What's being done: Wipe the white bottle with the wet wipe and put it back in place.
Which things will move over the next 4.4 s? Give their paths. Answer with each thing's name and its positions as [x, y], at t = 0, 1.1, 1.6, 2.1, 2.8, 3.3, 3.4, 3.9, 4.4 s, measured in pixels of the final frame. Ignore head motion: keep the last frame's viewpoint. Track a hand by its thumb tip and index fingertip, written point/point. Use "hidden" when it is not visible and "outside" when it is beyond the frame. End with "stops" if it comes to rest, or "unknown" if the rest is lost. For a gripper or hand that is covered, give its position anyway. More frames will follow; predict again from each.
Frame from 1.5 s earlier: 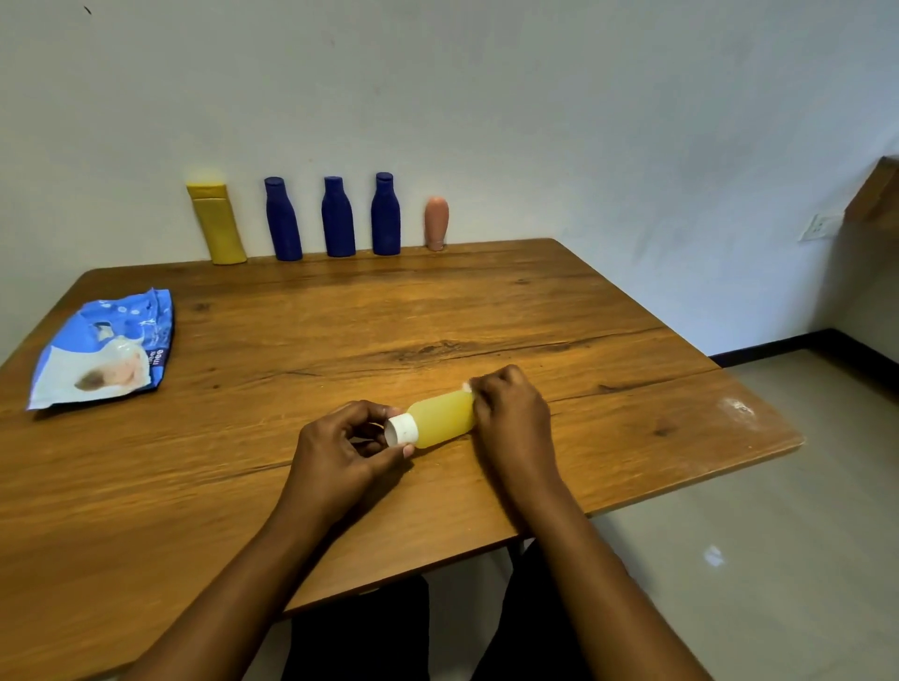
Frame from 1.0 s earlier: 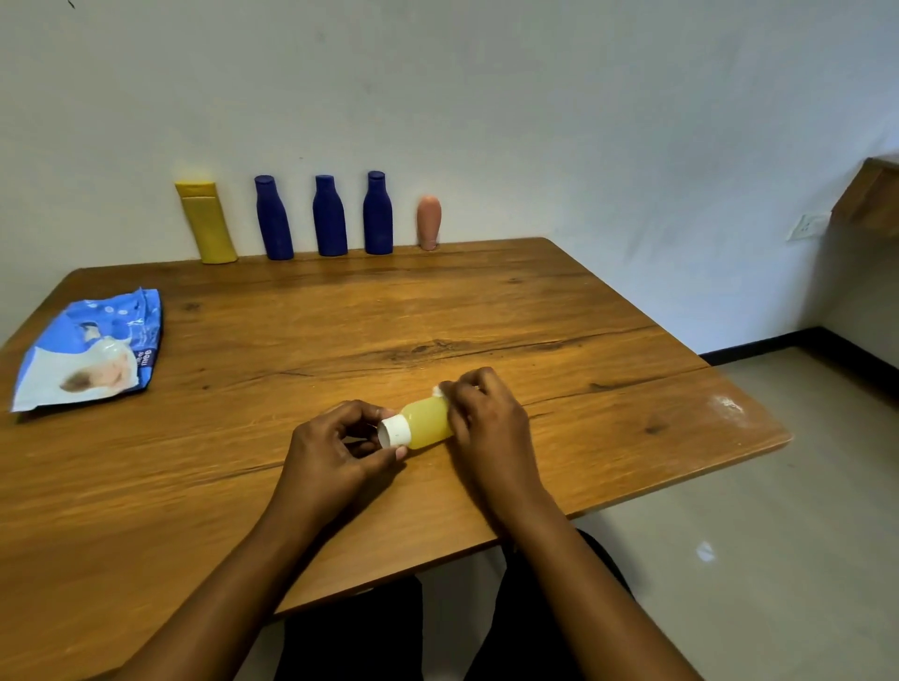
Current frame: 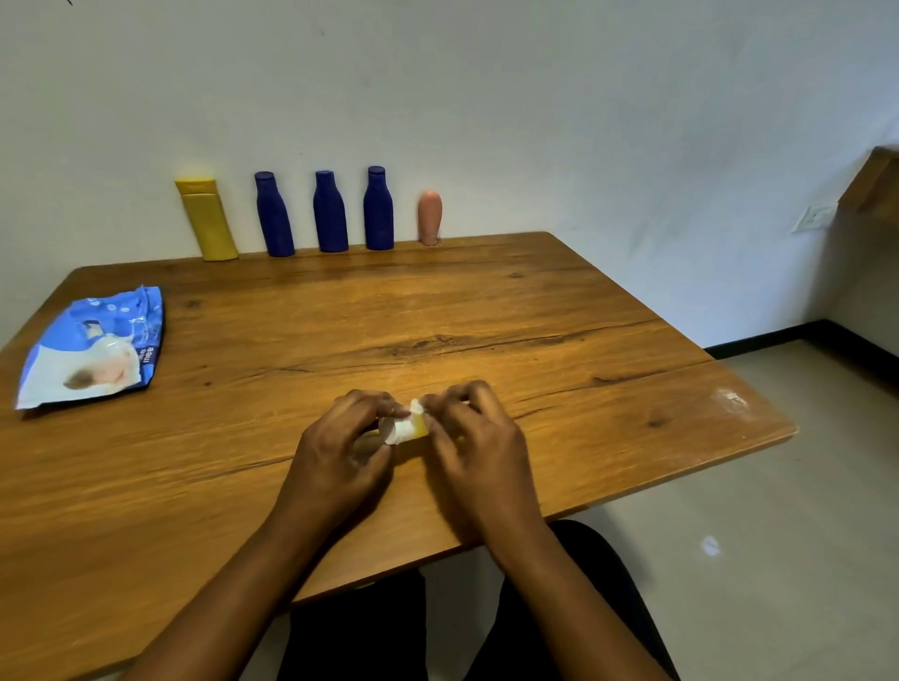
pale yellow bottle with white cap: [420, 424] [420, 417] [425, 395] [395, 377] [378, 362] [406, 384] [407, 387] [396, 374] [409, 387]
crumpled white wet wipe: [417, 407] [421, 399] [464, 347] [438, 340] [410, 353] [425, 339] [428, 348] [454, 355] [461, 382]
left hand: [390, 442]/[405, 411] [399, 449]/[394, 417] [397, 428]/[382, 397] [354, 403]/[356, 386] [348, 392]/[346, 386] [360, 424]/[370, 399] [364, 422]/[367, 396] [359, 392]/[359, 388] [352, 392]/[365, 389]
right hand: [429, 415]/[423, 392] [433, 423]/[429, 387] [471, 354]/[459, 337] [453, 345]/[434, 328] [419, 379]/[409, 337] [443, 339]/[421, 329] [450, 344]/[426, 336] [459, 359]/[447, 338] [465, 386]/[464, 355]

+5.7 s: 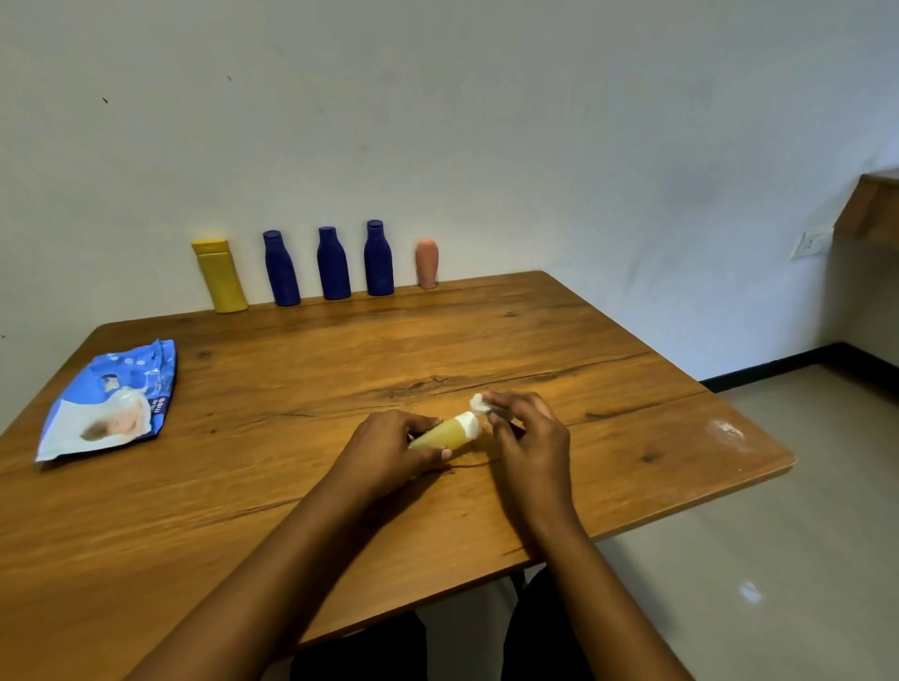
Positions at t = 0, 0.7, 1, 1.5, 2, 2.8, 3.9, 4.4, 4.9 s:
pale yellow bottle with white cap: [442, 437] [420, 434] [421, 419] [414, 411] [405, 403] [412, 391] [416, 388] [405, 382] [436, 409]
crumpled white wet wipe: [480, 404] [443, 389] [471, 378] [436, 354] [442, 372] [455, 351] [461, 405] [463, 354] [527, 385]
left hand: [448, 446]/[442, 413] [425, 422]/[433, 433] [416, 405]/[436, 417] [415, 397]/[435, 402] [404, 388]/[418, 389] [416, 402]/[408, 366] [410, 402]/[409, 363] [401, 396]/[396, 359] [419, 415]/[441, 385]
right hand: [492, 414]/[482, 391] [444, 417]/[436, 396] [473, 388]/[468, 372] [446, 373]/[440, 356] [444, 379]/[438, 363] [469, 353]/[454, 331] [467, 395]/[447, 381] [471, 362]/[464, 335] [536, 388]/[529, 370]

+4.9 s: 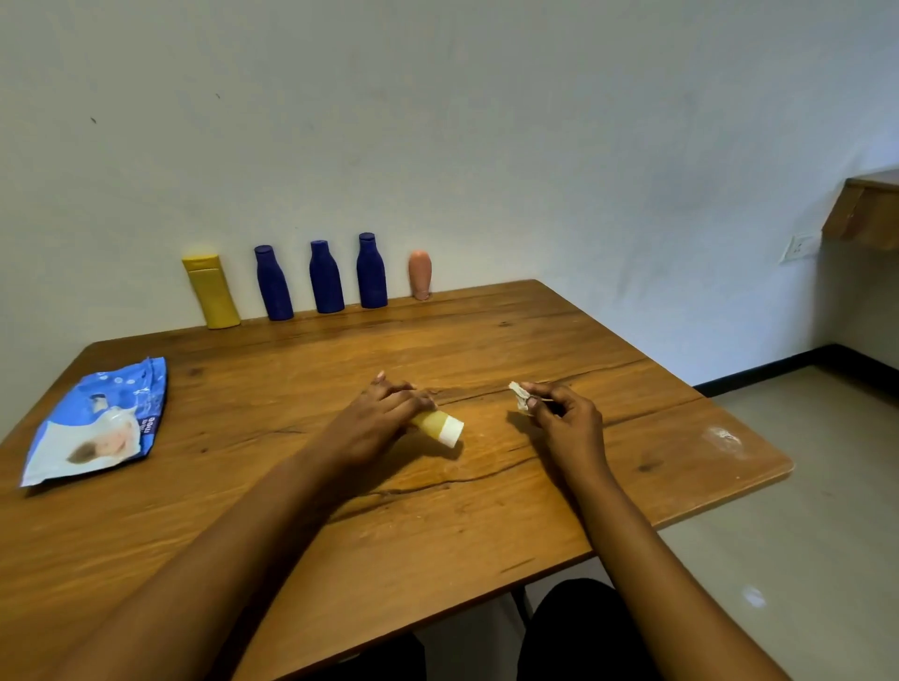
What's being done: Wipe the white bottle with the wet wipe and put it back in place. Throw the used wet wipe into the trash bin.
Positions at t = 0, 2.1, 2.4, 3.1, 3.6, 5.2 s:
pale yellow bottle with white cap: [430, 423] hidden [468, 267] [463, 269] [463, 269] hidden
crumpled white wet wipe: [521, 396] [576, 313] [576, 312] [424, 451] [317, 465] outside
right hand: [531, 399]/[523, 381] [580, 314]/[580, 303] [578, 313]/[578, 303] [432, 454]/[422, 442] [319, 482]/[313, 451] outside

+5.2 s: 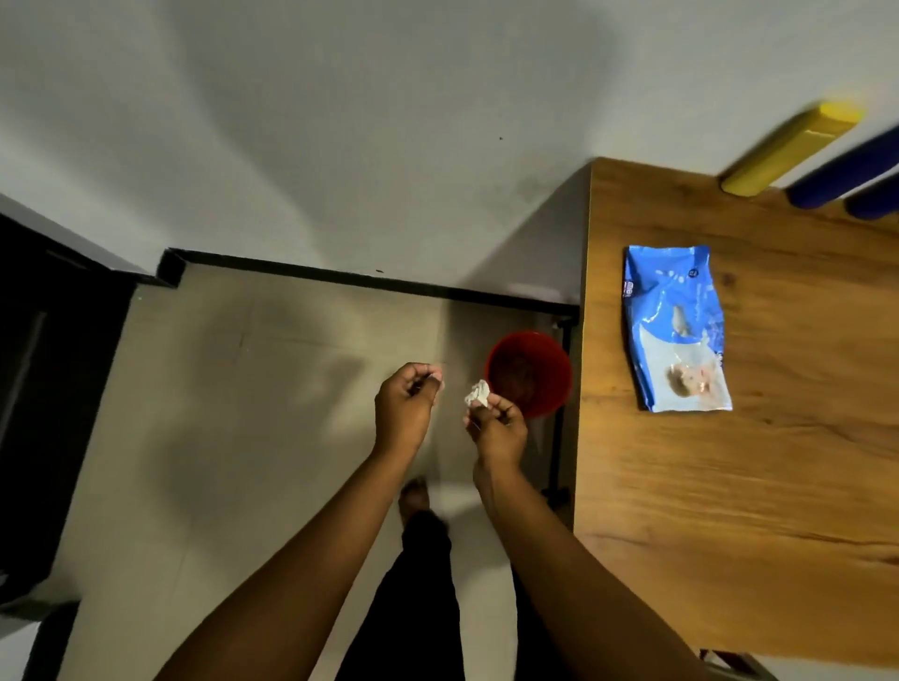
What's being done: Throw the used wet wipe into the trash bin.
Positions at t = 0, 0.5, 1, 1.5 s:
crumpled white wet wipe: [478, 395] [503, 399] [520, 401] [441, 388]
red plastic trash bin: [528, 374] [528, 374] [497, 383] [431, 382]

